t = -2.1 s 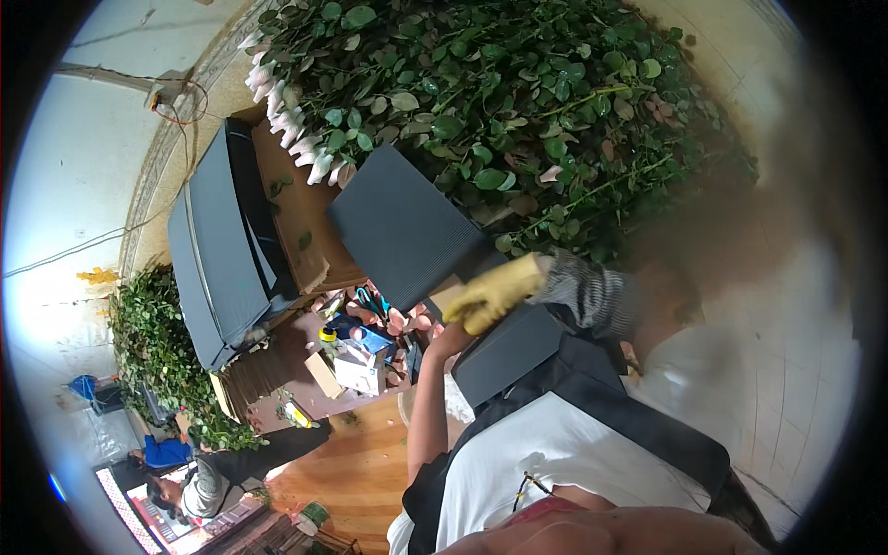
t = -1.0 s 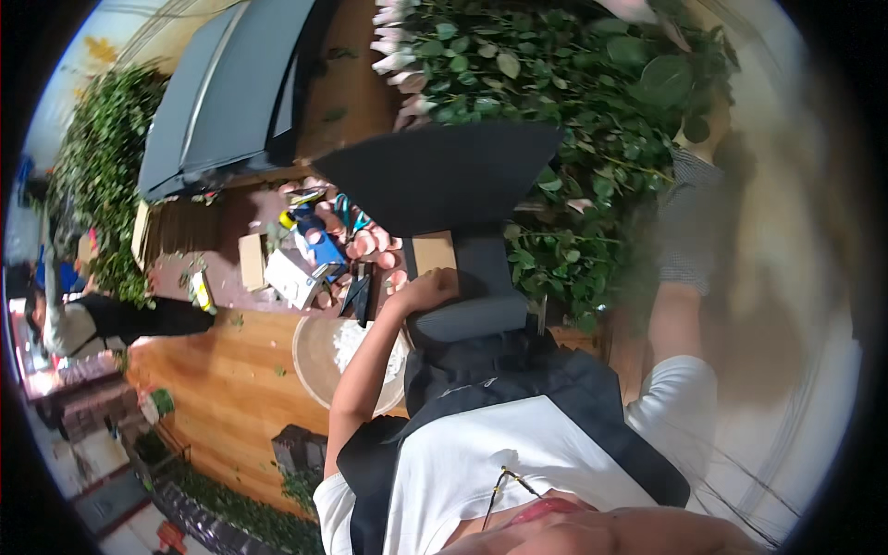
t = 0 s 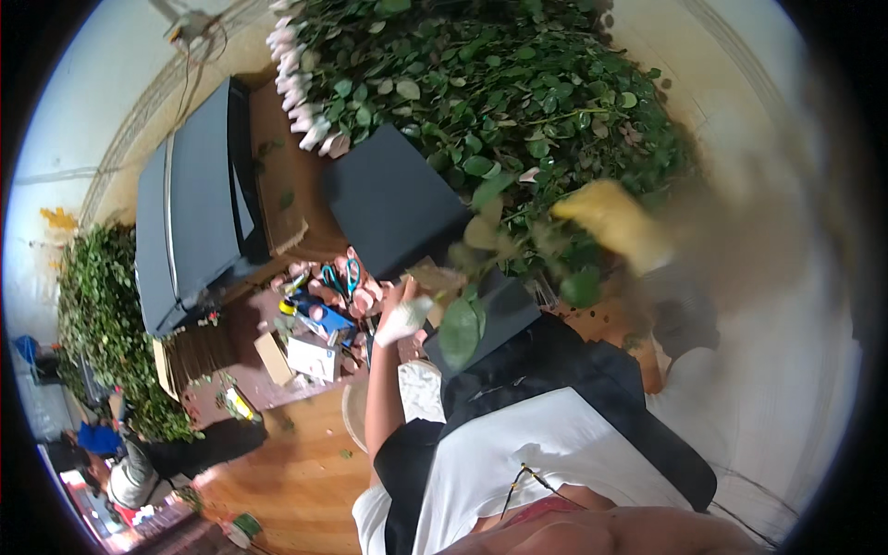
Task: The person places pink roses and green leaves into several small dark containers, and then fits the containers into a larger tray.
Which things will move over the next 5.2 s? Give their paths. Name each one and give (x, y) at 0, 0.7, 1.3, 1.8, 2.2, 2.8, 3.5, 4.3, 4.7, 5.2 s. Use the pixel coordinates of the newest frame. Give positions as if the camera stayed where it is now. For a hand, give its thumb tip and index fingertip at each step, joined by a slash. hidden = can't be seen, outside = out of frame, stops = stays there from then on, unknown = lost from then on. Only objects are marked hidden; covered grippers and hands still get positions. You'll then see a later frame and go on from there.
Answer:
pink rose with leafy stem: (513, 250) (495, 272) (495, 272) (495, 272) (495, 272) (495, 272) hidden hidden hidden hidden
pink rose with leafy stem: hidden hidden (401, 70) (404, 191) (511, 257) (503, 253) (508, 275) (501, 261) stops
left hand: (420, 287)/(424, 281) (451, 313)/(445, 299) (446, 326)/(453, 311) (448, 312)/(448, 297) (444, 306)/(438, 298) (443, 305)/(443, 295) (442, 314)/(442, 297) (441, 306)/(442, 290) (437, 304)/(436, 285) (444, 316)/(436, 287)
right hand: (581, 214)/(563, 215) (515, 185)/(501, 166) (427, 69)/(419, 67) (468, 138)/(439, 143) (557, 248)/(537, 243) (546, 253)/(527, 243) (543, 266)/(533, 258) (537, 221)/(525, 214) (549, 247)/(537, 234) (538, 249)/(536, 232)

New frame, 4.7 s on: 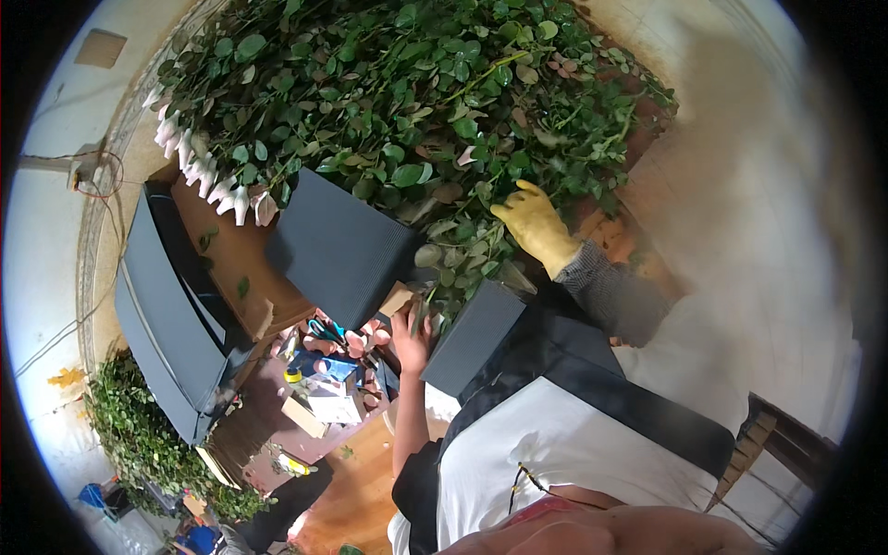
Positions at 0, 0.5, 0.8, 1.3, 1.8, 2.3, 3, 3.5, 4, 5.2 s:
pink rose with leafy stem: hidden hidden hidden (268, 125) (447, 262) (432, 124) (475, 241) (467, 253) stops
pink rose with leafy stem: hidden hidden hidden hidden hidden hidden hidden hidden (371, 68) (452, 241)
left hand: (424, 318)/(415, 302) (435, 327)/(416, 304) (444, 326)/(421, 306) (445, 328)/(420, 308) (439, 328)/(420, 312) (441, 322)/(419, 302) (433, 322)/(420, 308) (424, 324)/(415, 310) (425, 330)/(413, 316) (427, 320)/(404, 301)
right hand: (512, 223)/(495, 214) (503, 226)/(494, 209) (412, 164)/(394, 142) (304, 107)/(293, 104) (461, 181)/(414, 180) (459, 85)/(445, 85) (510, 216)/(512, 214) (430, 159)/(413, 152) (373, 73)/(369, 72) (464, 148)/(452, 129)

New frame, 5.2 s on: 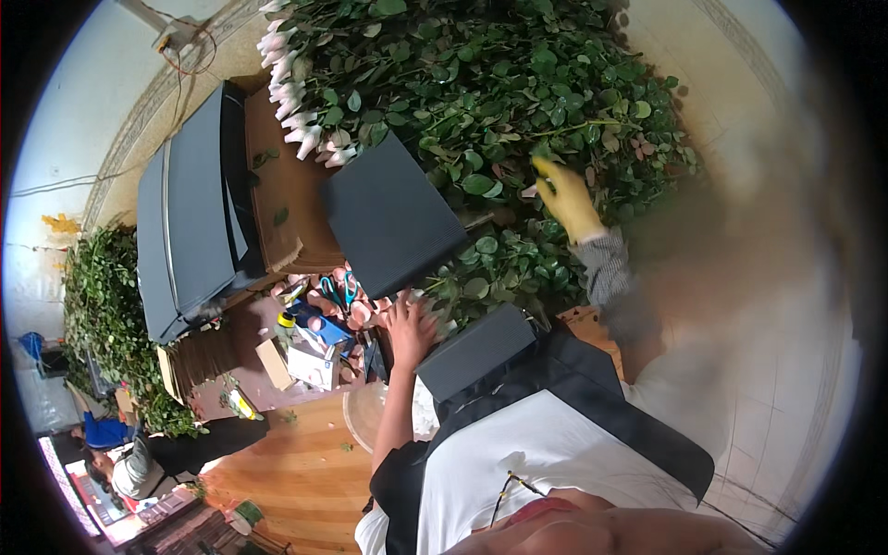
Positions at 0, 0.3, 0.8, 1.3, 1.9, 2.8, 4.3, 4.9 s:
pink rose with leafy stem: hidden hidden (429, 59) (458, 200) (487, 243) (445, 274) stops
white mesh bud sleeves: hidden hidden hidden hidden (428, 305) (434, 313) (423, 301) (393, 324)
left hand: (434, 322)/(422, 296) (432, 325)/(419, 300) (433, 321)/(417, 298) (441, 321)/(425, 293) (444, 318)/(428, 297) (444, 334)/(435, 344) (421, 301)/(416, 306) (398, 314)/(396, 321)
right hand: (534, 184)/(532, 162) (468, 105)/(453, 92) (475, 44)/(467, 41) (556, 177)/(532, 170) (547, 232)/(543, 230) (477, 314)/(478, 306) (458, 290)/(457, 280) (453, 281)/(462, 271)

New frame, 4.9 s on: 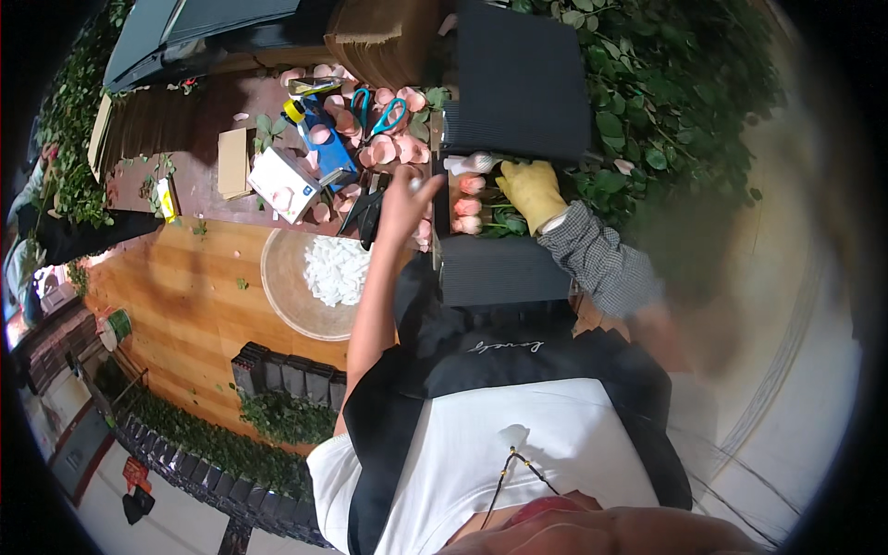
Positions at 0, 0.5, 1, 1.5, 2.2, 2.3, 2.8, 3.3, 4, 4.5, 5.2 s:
black corrugated wrapping sheet: (515, 157) (515, 157) (515, 157) (515, 157) (515, 157) (515, 157) (515, 157) (515, 157) (515, 157) (524, 162) (512, 216)
white mesh bud sleeves: (416, 183) (387, 178) (467, 181) (344, 266) hidden hidden hidden hidden hidden hidden hidden
left hand: (431, 176)/(420, 182) (387, 180)/(388, 184) (452, 188)/(446, 183) (363, 230)/(362, 230) (450, 206)/(449, 198) (464, 210)/(462, 202) (453, 202)/(452, 188) (460, 175)/(441, 160) (455, 182)/(441, 164) (458, 182)/(446, 165) (420, 183)/(416, 171)
right hand: (499, 180)/(512, 177) (512, 173)/(522, 168) (511, 171)/(522, 171) (496, 194)/(489, 177) (476, 209)/(482, 192) (473, 203)/(477, 185) (484, 188)/(483, 171) (492, 181)/(481, 156) (486, 182)/(477, 154) (624, 131)/(599, 104) (491, 198)/(474, 160)

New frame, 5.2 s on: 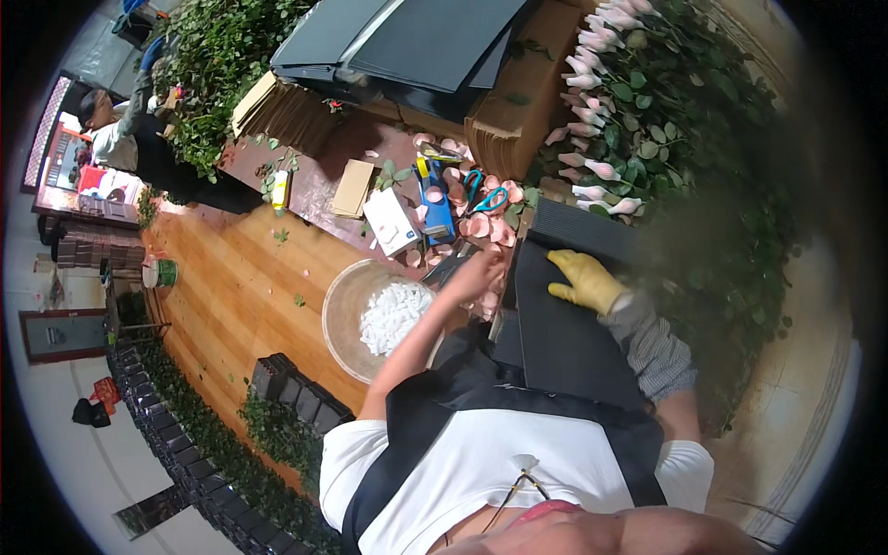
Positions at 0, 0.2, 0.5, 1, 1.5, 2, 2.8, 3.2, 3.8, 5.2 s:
black corrugated wrapping sheet: (566, 305) (557, 296) (557, 296) (557, 296) (557, 296) (564, 291) (569, 282) stops
small brown cardboard piece: (352, 187) (352, 187) (357, 180) (482, 272) (536, 279) (547, 269) stops
left hand: (499, 263)/(498, 253) (387, 196)/(387, 196) (367, 202)/(345, 181) (472, 269)/(472, 252) (534, 282)/(513, 279) (535, 365)/(540, 334) (532, 302)/(526, 287) (533, 301)/(529, 289) (532, 309)/(527, 291) (544, 301)/(535, 291)
right hand: (553, 289)/(547, 254) (551, 300)/(549, 261) (553, 301)/(551, 262) (552, 297)/(549, 258) (547, 294)/(549, 261) (531, 307)/(534, 260) (654, 239)/(654, 213) (678, 220)/(681, 210) (683, 162)/(687, 144) (717, 199)/(714, 200)

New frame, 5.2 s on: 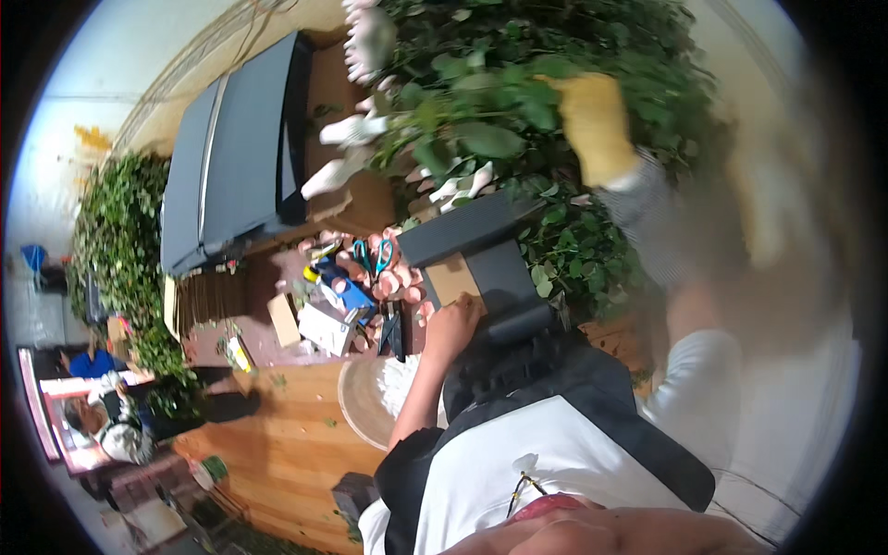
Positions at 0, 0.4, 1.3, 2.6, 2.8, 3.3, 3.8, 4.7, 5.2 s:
pair of sleeved pink roses: (479, 118) (532, 277) (558, 270) (539, 276) stops
sleeved pink rose with leafy stem: hidden hidden hidden hidden hidden hidden hidden (529, 128) (512, 146)
left hand: (478, 303)/(468, 299) (448, 281)/(460, 275) (473, 305)/(471, 289) (467, 300)/(464, 286) (466, 320)/(464, 288) (459, 324)/(460, 305) (457, 312)/(457, 285) (455, 318)/(451, 293) (459, 326)/(455, 297)
right hand: (552, 97)/(551, 100) (594, 253)/(591, 248) (624, 267)/(619, 242) (565, 151)/(562, 129) (580, 137)/(574, 124) (612, 256)/(602, 251) (603, 240)/(599, 214) (583, 134)/(571, 100) (538, 148)/(552, 143)

